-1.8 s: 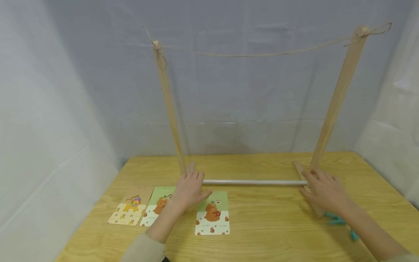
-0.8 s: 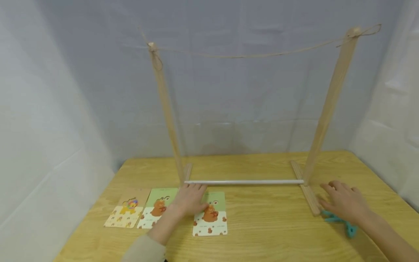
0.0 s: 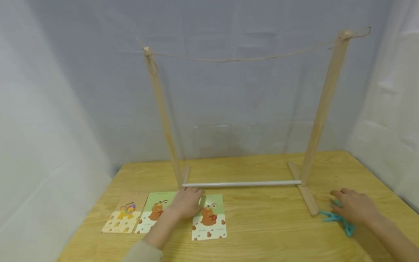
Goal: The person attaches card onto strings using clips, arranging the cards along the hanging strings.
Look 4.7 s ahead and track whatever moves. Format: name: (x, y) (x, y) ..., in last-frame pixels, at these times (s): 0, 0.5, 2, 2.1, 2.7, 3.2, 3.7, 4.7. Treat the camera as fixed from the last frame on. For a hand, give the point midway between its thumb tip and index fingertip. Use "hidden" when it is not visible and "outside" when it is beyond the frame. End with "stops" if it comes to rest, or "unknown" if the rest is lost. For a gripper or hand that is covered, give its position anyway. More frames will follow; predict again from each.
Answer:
green and white card with bear holding a red object: (209, 217) (209, 217) (210, 214) (211, 214) (211, 214) (213, 210) (215, 206) (214, 187)
turquoise plastic clip: (336, 203) (336, 203) hidden (322, 196) (311, 192) (300, 188) (293, 186) (290, 184)
left hand: (200, 196) (196, 197) (199, 190) (198, 189) (198, 188) (199, 184) (199, 183) (198, 175)
right hand: (321, 198) (323, 201) (312, 189) (310, 189) (298, 186) (287, 181) (281, 180) (280, 179)

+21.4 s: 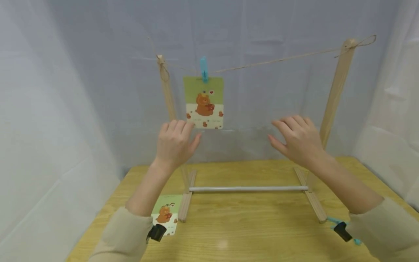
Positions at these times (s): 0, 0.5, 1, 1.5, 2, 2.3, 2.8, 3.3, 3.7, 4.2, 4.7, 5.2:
left hand: (191, 130) (191, 138) (191, 145) (190, 151) (192, 159) (193, 164) (193, 169) (189, 174) (188, 178) (186, 181) (184, 182) (182, 181)
right hand: (263, 129) (272, 138) (280, 147) (288, 154) (294, 163) (295, 167) (300, 175) (309, 185) (312, 194) (319, 206) (319, 215) (318, 219)

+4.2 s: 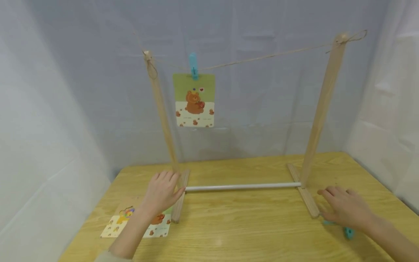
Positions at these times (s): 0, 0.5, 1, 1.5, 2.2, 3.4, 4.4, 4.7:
turquoise plastic clip: (329, 222) (328, 217) (325, 218) (322, 212) (315, 202) (306, 201) stops
left hand: (178, 180) (176, 182) (174, 180) (174, 181) (172, 182) (164, 187) (162, 195) (162, 196)
right hand: (310, 202) (311, 211) (309, 215) (310, 210) (304, 197) (289, 195) (292, 197) (289, 197)

